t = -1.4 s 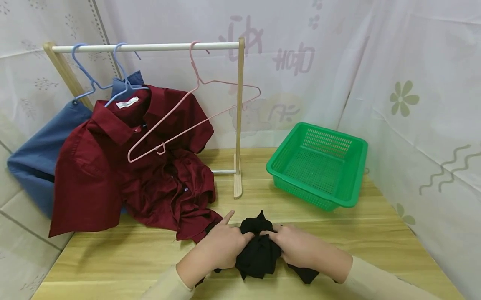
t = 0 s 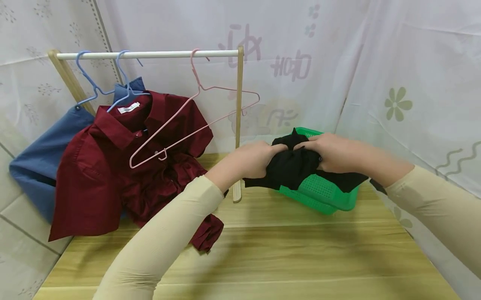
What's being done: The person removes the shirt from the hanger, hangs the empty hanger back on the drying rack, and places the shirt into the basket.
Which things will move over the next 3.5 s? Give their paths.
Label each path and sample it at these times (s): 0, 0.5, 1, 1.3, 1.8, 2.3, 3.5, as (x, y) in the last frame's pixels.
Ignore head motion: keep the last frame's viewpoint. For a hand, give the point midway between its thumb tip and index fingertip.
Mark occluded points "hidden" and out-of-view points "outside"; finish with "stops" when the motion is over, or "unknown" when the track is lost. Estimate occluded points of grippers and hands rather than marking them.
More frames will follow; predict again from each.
black shirt: (295, 165) (313, 149) (312, 169) (311, 176) (313, 177) stops
left hand: (287, 161) (306, 143) (309, 163) (311, 169) (313, 171) (317, 168) unknown
right hand: (314, 159) (332, 144) (327, 168) (323, 178) (324, 181) (324, 175) unknown

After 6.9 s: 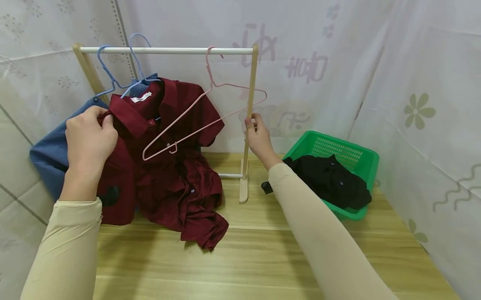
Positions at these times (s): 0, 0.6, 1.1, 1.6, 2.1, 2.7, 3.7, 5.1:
dark red shirt: (156, 158) (153, 156) (156, 161) (158, 171) (161, 184) (164, 190) (171, 198) hidden
light blue hanger: (144, 81) (131, 73) (141, 82) (143, 101) (148, 125) (148, 142) (151, 170) hidden
left hand: (113, 112) (100, 112) (110, 121) (115, 139) (118, 162) (117, 178) (116, 203) unknown

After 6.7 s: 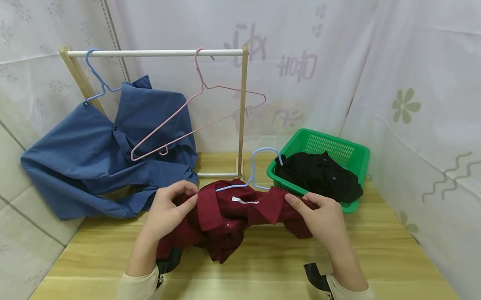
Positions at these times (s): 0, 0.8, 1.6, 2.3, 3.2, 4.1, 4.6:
right hand: (308, 207) (306, 212) (291, 210) (276, 211) (286, 205) (292, 205) (288, 198)

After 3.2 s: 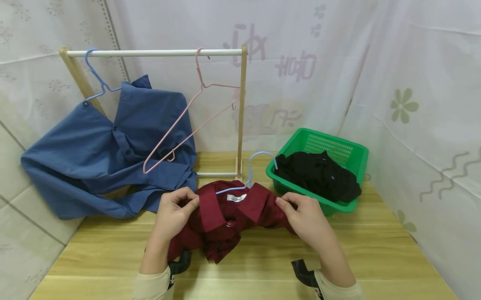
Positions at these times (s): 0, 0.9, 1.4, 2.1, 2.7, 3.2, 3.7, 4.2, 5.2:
light blue hanger: (247, 186) (244, 185) (248, 184) (265, 183) (271, 182) (276, 184) (268, 180) (255, 189) (256, 193)
left hand: (207, 202) (204, 200) (209, 200) (192, 194) (181, 193) (183, 194) (193, 194) (208, 207) (220, 209)
right hand: (285, 204) (291, 204) (287, 197) (299, 196) (306, 196) (306, 196) (299, 196) (290, 200) (267, 199)

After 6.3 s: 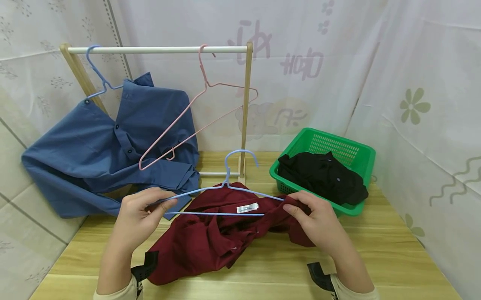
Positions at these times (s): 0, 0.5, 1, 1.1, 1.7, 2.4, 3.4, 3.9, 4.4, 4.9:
dark red shirt: (225, 230) (226, 230) (226, 230) (226, 230) (225, 230) (227, 232) (240, 237) (246, 237) stops
light blue hanger: (226, 186) (214, 182) (210, 182) (208, 183) (205, 183) (186, 183) (126, 161) (98, 130) (65, 93) (116, 80)
left hand: (183, 203) (166, 202) (161, 201) (161, 202) (155, 202) (137, 205) (72, 203) unknown
right hand: (293, 207) (298, 205) (304, 200) (305, 200) (308, 203) (317, 200) (297, 209) (274, 176) (259, 122) (250, 118)

